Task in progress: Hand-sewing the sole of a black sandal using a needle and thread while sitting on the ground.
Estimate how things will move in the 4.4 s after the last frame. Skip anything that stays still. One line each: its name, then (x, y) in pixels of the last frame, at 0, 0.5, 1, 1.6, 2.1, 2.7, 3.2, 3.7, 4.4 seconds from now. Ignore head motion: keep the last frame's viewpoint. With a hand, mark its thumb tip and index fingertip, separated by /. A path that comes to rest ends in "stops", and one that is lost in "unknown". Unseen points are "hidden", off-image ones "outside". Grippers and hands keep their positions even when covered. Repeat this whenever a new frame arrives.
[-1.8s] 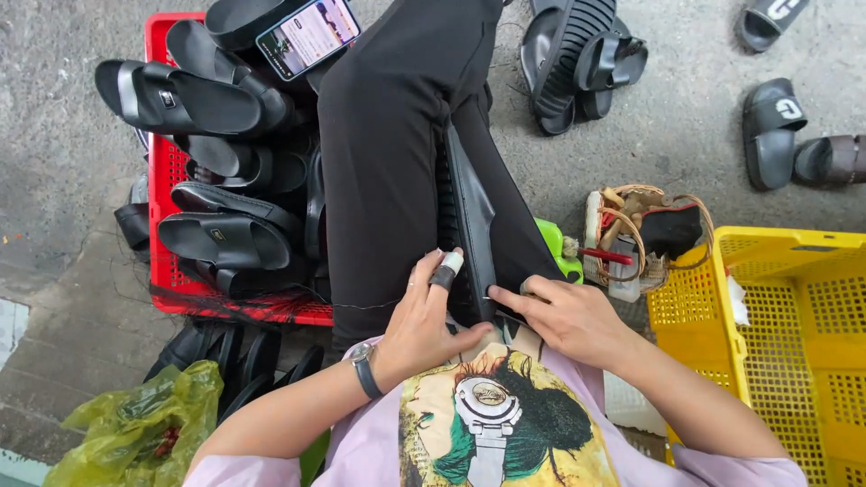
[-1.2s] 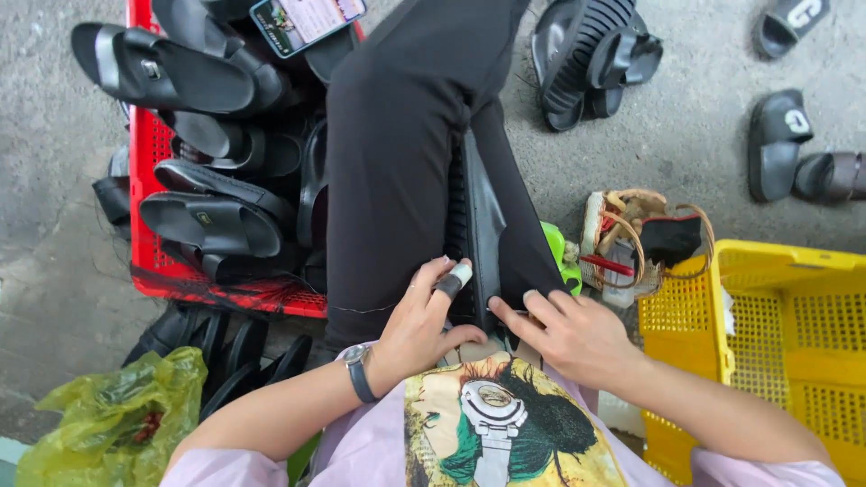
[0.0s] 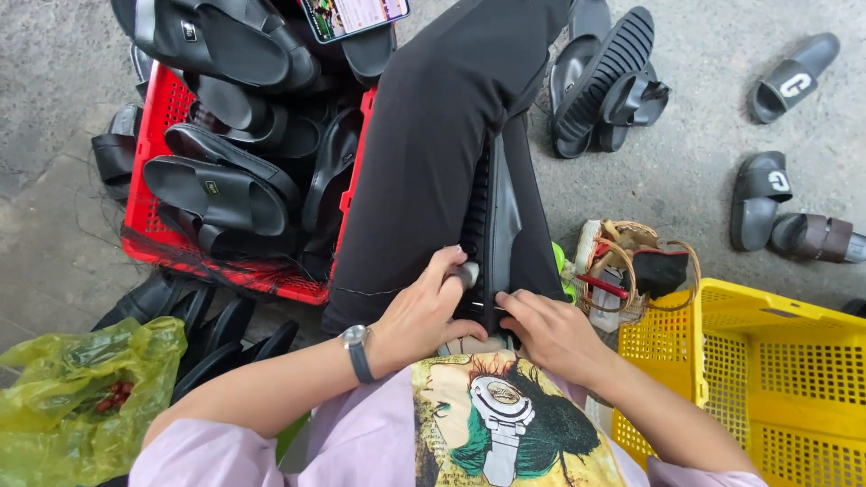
black slide sandal with ribbed sole: (495, 233) (494, 226) (501, 218) (464, 242) (485, 230) (502, 220) (540, 177) (508, 213) (516, 214)
wooden-handled sewing awl: (511, 311) (515, 305) (551, 324) (527, 327) (676, 341) outside (583, 292) (554, 293) (558, 284)
thin dark sewing thread: (372, 291) (389, 304) (395, 289) hidden hidden hidden hidden hidden (433, 239)
left hand: (488, 336)/(458, 283) (476, 308)/(470, 285) (518, 316)/(491, 318) (477, 348)/(476, 335) unknown
right hand: (505, 317)/(493, 294) (511, 314)/(505, 291) (573, 336)/(537, 316) (510, 330)/(507, 330) unknown

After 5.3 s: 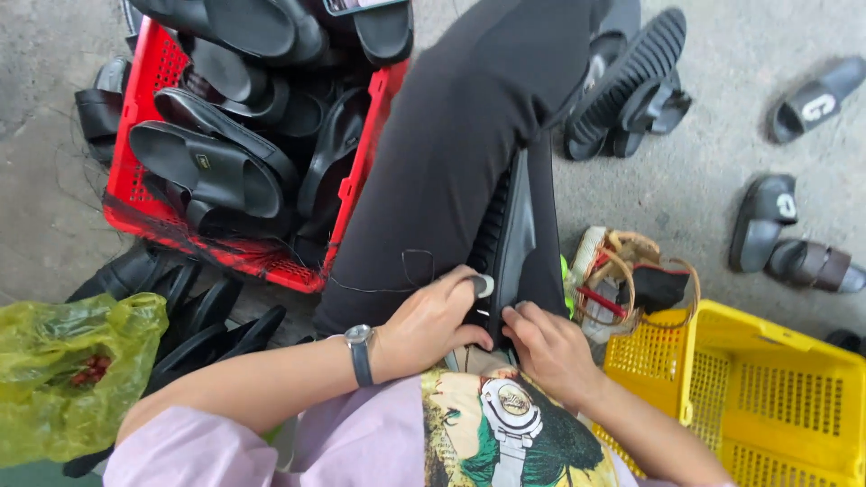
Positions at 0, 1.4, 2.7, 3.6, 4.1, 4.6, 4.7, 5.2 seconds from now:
wooden-handled sewing awl: (511, 321) hidden (533, 307) (520, 314) (567, 323) (560, 324) (559, 325) (551, 326)
thin dark sewing thread: (406, 275) (372, 300) (382, 263) (376, 295) (380, 289) (378, 291) (379, 285) (386, 272)
left hand: (489, 342)/(480, 289) (494, 343)/(473, 330) (493, 320)/(470, 283) (489, 327)/(486, 315) (507, 323)/(505, 312) (501, 337)/(479, 323) (498, 325)/(473, 303) (555, 240)/(544, 265)
right hand: (512, 331)/(508, 309) (746, 288)/(735, 269) (541, 318)/(507, 294) (515, 319)/(513, 298) (578, 338)/(545, 317) (725, 290)/(719, 271) (678, 302)/(669, 289) (535, 325)/(525, 322)

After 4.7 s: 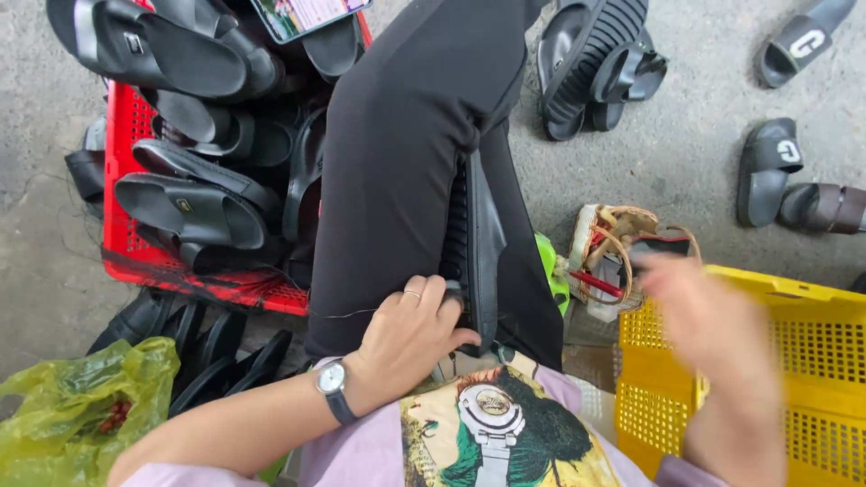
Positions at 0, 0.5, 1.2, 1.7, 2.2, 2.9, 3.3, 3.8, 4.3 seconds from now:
wooden-handled sewing awl: (543, 325) (533, 329) (518, 303) (499, 308) (509, 312) (513, 312) (528, 314) (523, 309) (512, 327)
thin dark sewing thread: (352, 314) (354, 301) (358, 282) (358, 282) (348, 303) (350, 317) (348, 311) (353, 307) (356, 306)
left hand: (478, 336)/(450, 317) (510, 253)/(504, 278) (472, 322)/(444, 293) (482, 329)/(448, 297) (462, 312)/(455, 277) (478, 326)/(458, 313) (490, 319)/(463, 316) (496, 322)/(473, 315) (489, 331)/(454, 315)
right hand: (664, 285)/(652, 273) (517, 330)/(506, 328) (525, 310)/(487, 292) (495, 315)/(482, 300) (497, 315)/(494, 291) (516, 318)/(490, 298) (533, 324)/(513, 309) (529, 313)/(518, 300) (514, 325)/(510, 320)

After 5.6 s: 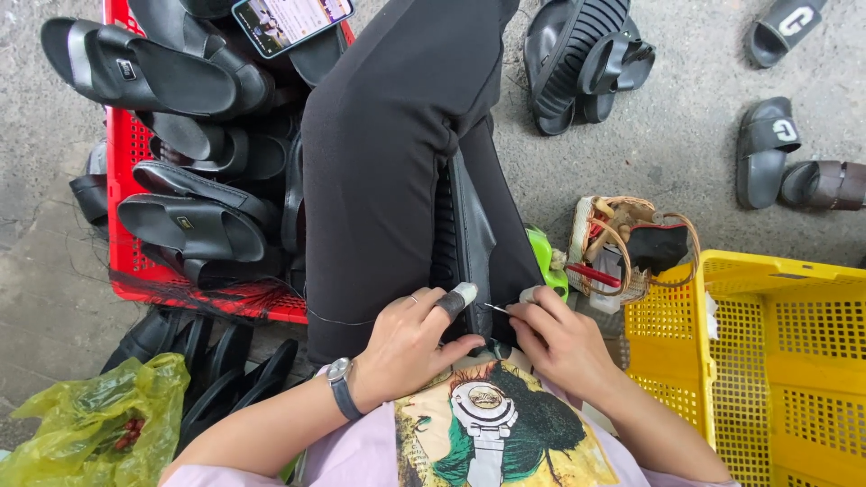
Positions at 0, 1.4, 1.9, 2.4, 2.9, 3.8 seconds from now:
black slide sandal with ribbed sole: (464, 248) (458, 251) (462, 265) (457, 236) (460, 250) (467, 254)
wooden-handled sewing awl: (511, 313) hidden (516, 312) (509, 292) (510, 297) (506, 304)
thin dark sewing thread: (345, 321) (334, 321) (338, 302) (344, 277) (342, 309) (342, 309)
left hand: (478, 340)/(460, 300) (447, 329)/(433, 330) (482, 213)/(482, 246) (439, 276)/(440, 242) (461, 325)/(436, 283) (473, 336)/(437, 287)
right hand: (517, 327)/(511, 312) (670, 272)/(666, 248) (510, 322)/(490, 314) (510, 305)/(482, 282) (515, 307)/(481, 286) (510, 306)/(472, 295)

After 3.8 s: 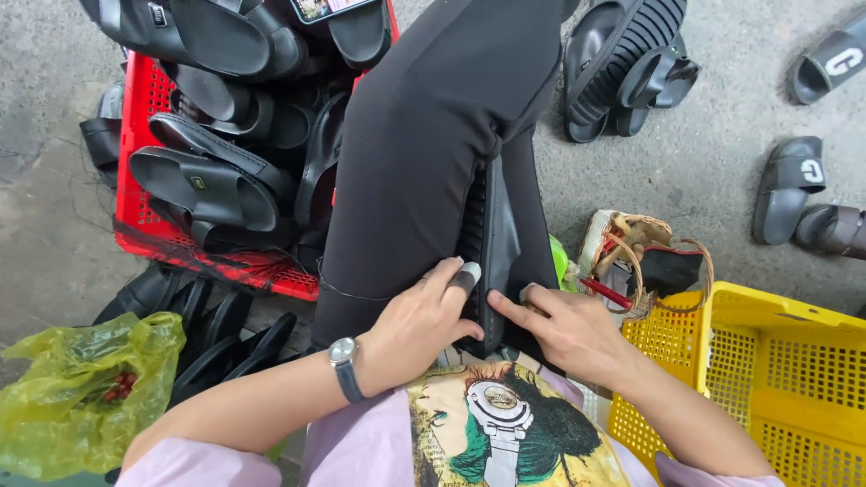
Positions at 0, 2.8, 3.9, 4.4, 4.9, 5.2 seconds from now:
black slide sandal with ribbed sole: (491, 253) hidden (515, 232) (528, 223) (542, 214) (551, 208)
wooden-handled sewing awl: (525, 308) hidden (541, 271) (556, 263) (574, 255) (586, 249)
right hand: (528, 311)/(492, 295) (568, 239)/(565, 228) (541, 268)/(535, 258) unknown

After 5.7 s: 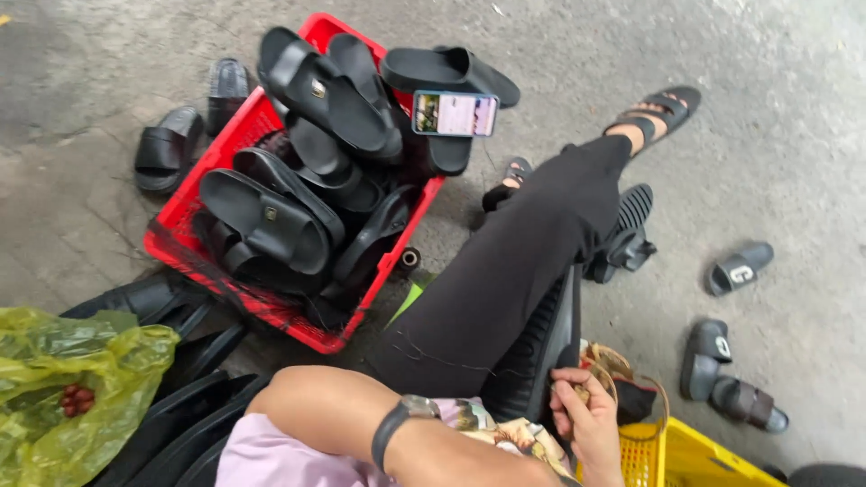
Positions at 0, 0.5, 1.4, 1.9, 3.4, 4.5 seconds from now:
black slide sandal with ribbed sole: (544, 345) (544, 319) (547, 320) (546, 333) (553, 312) (553, 314)
wooden-handled sewing awl: (578, 394) (570, 394) (554, 395) (549, 416) (570, 381) (554, 391)
thin dark sewing thread: (440, 360) (440, 360) (440, 360) (440, 360) (440, 360) (443, 312)
left hand: outside/(526, 468) (572, 466)/(605, 397) (523, 416)/(548, 337) (517, 427)/(535, 348) (522, 374)/(541, 313) (523, 368)/(530, 360)
right hand: (563, 386)/(557, 376) (558, 390)/(560, 363) (524, 392)/(542, 360) (538, 415)/(540, 411) (573, 395)/(554, 362) (545, 401)/(550, 374)

